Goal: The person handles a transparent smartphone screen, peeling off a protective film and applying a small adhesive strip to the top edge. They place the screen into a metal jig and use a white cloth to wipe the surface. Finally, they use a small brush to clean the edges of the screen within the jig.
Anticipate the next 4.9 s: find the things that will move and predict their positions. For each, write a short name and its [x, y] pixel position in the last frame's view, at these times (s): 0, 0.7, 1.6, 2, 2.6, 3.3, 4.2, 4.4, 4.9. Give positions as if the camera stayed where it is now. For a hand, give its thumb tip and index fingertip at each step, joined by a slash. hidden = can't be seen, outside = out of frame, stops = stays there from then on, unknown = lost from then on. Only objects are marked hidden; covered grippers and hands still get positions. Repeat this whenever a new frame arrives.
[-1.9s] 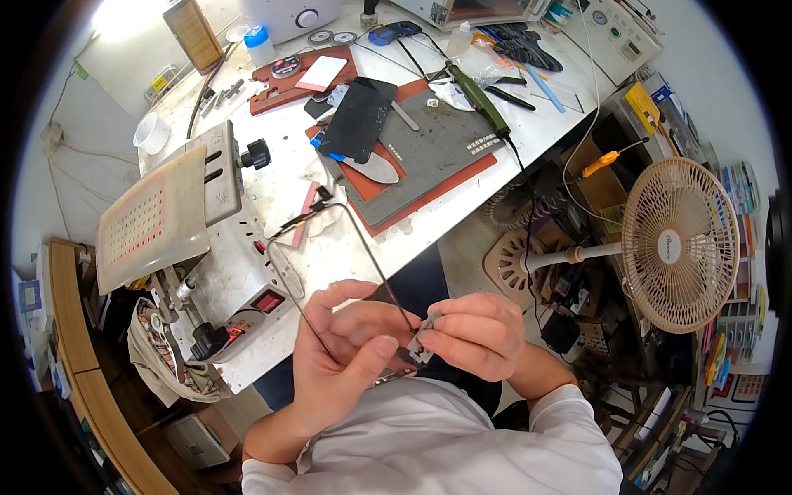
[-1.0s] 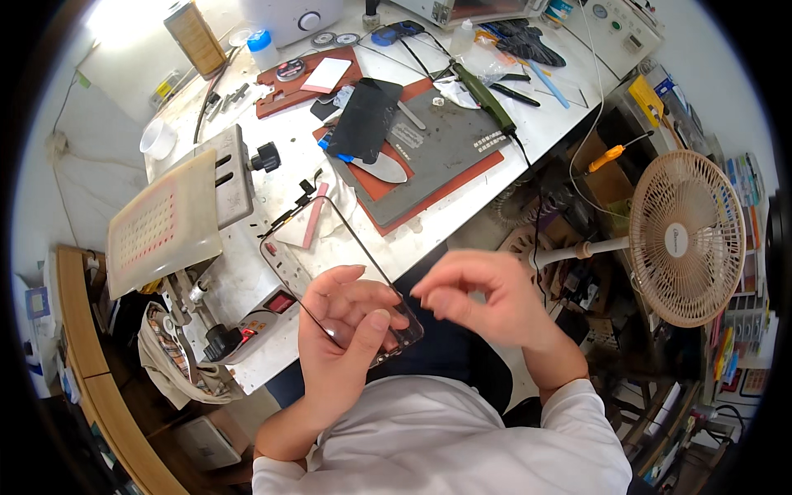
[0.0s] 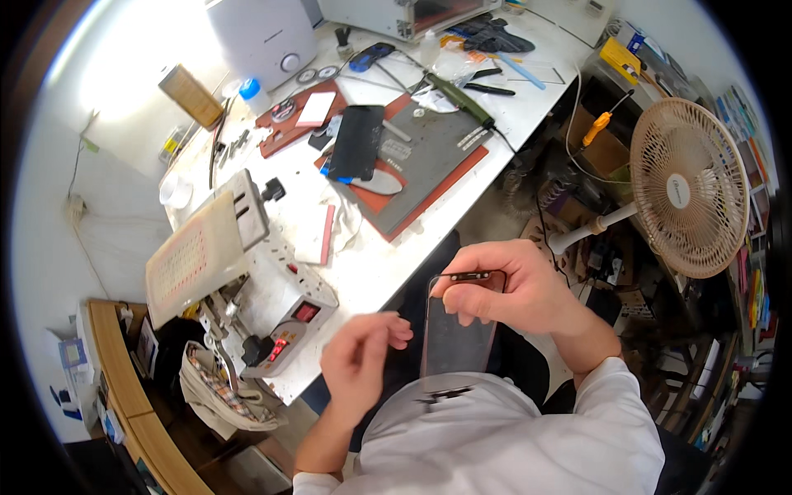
transparent smartphone screen glass: [460, 328] [442, 362] [432, 356] [430, 354] [431, 356] [431, 352] stops
left hand: [383, 328]/[394, 314] [392, 348]/[399, 344] [391, 343]/[390, 340] [379, 341]/[378, 324] [385, 345]/[389, 337] [388, 341]/[382, 339] [386, 335]/[386, 329] [385, 336]/[385, 332] [384, 338]/[382, 336]
right hand: [450, 300]/[437, 290] [417, 343]/[409, 326] [412, 332]/[404, 316] [407, 323]/[400, 306] [409, 334]/[405, 318] [407, 335]/[404, 321] [409, 330]/[406, 316] stops

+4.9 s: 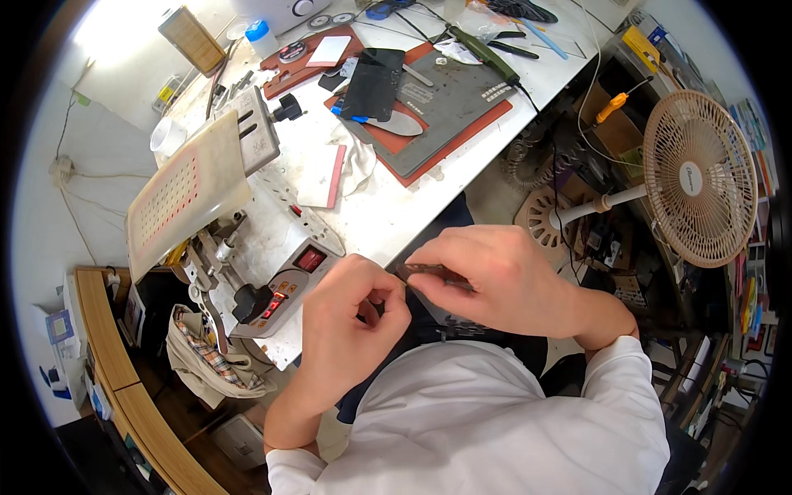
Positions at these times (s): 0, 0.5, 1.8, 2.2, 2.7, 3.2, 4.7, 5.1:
transparent smartphone screen glass: [448, 307] [451, 304] [459, 300] [458, 281] [447, 286] [450, 316] [439, 340] [440, 339]
left hand: [395, 293]/[394, 289] [396, 288]/[399, 279] [390, 282]/[394, 280] [410, 311]/[420, 292] [409, 305]/[414, 295] [391, 299]/[396, 299] [409, 331]/[406, 318] [412, 332]/[410, 319]
right hand: [424, 280]/[422, 263] [430, 277]/[424, 260] [438, 255]/[427, 235] [445, 218]/[430, 212] [443, 250]/[422, 210] [438, 297]/[421, 258] [448, 271]/[447, 277] [439, 297]/[434, 283]

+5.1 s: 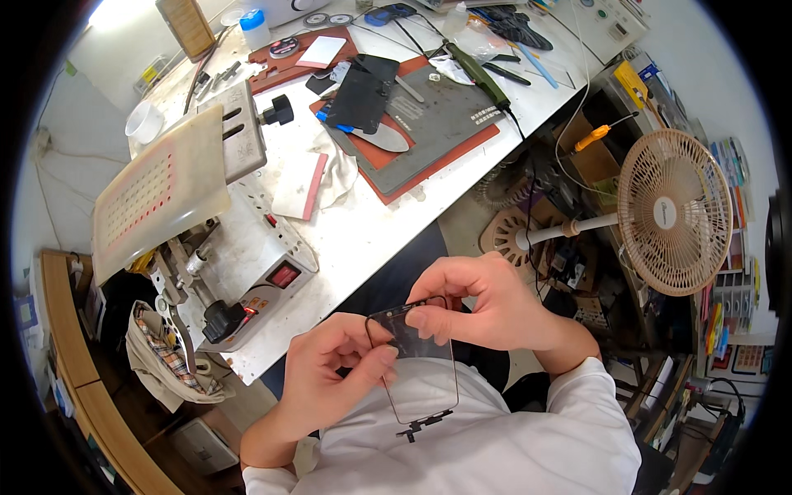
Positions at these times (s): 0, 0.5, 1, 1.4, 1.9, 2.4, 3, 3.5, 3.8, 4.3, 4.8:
transparent smartphone screen glass: [415, 361] [409, 353] [412, 360] [411, 378] [405, 392] [400, 401] [404, 398] [403, 384] [387, 357] [309, 323] [289, 335]
left hand: [386, 353]/[384, 340] [378, 345]/[377, 333] [377, 349]/[377, 334] [381, 357]/[380, 348] [374, 353]/[378, 344] [369, 350]/[376, 345] [372, 355]/[376, 345] [371, 355]/[383, 342] [294, 370]/[371, 325] [299, 462]/[195, 319] [285, 467]/[191, 335]
right hand: [416, 320]/[411, 305] [420, 322]/[409, 301] [421, 319]/[414, 309] [424, 308]/[425, 314] [439, 304]/[419, 312] unknown

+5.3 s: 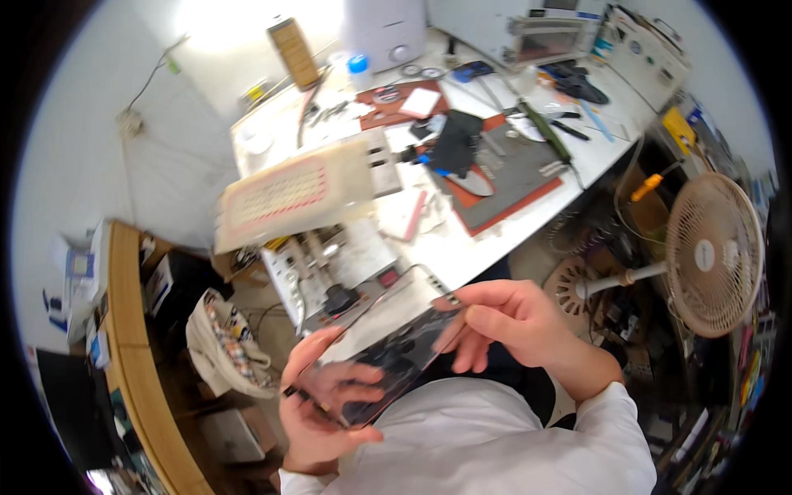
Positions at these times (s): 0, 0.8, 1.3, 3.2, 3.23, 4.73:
transparent smartphone screen glass: [377, 348] [409, 338] [353, 336] [304, 211] stops
small white cloth wad: hidden hidden hidden [360, 64] [360, 66] [391, 61]
left hand: [387, 439]/[311, 332] [382, 415]/[325, 315] [315, 420]/[264, 292] [309, 316]/[299, 310] stops
right hand: [465, 315]/[436, 307] [482, 336]/[454, 313] [420, 364]/[370, 259] [366, 63]/[363, 62] [366, 65]/[363, 64] [393, 56]/[386, 59]

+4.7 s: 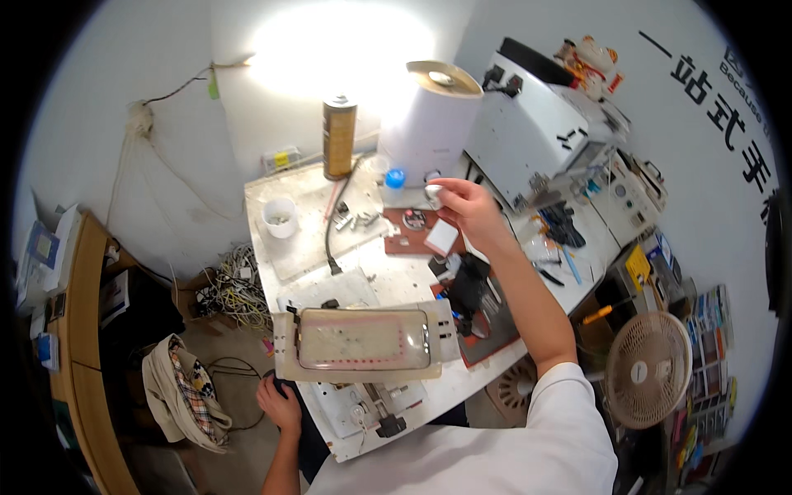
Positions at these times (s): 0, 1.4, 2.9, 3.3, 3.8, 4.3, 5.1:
small white cloth wad: [434, 194] [397, 373] [333, 326] [328, 353] [339, 333] [391, 385] [360, 377]
right hand: [439, 192]/[429, 188] [418, 375]/[399, 373] [374, 353]/[341, 346] [370, 370]/[335, 366] [382, 347]/[346, 342] [422, 392]/[396, 394] [401, 393]/[368, 386]

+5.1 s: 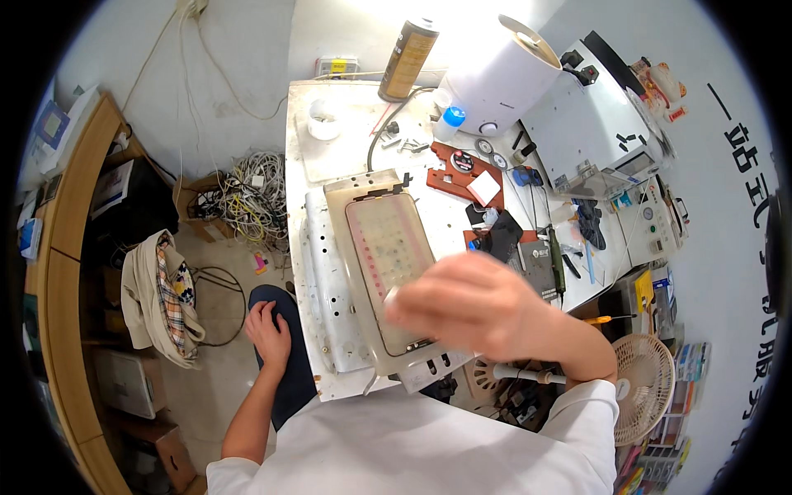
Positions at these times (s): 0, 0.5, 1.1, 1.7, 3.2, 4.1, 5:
small white cloth wad: [391, 299] [395, 270] [378, 334] [392, 341] [455, 115] [407, 215] [427, 308]
right hand: [430, 330]/[401, 311] [434, 300]/[409, 281] [423, 350]/[396, 340] [426, 351]/[401, 345] [467, 123]/[457, 117] [434, 249]/[412, 225] [453, 319]/[434, 313]

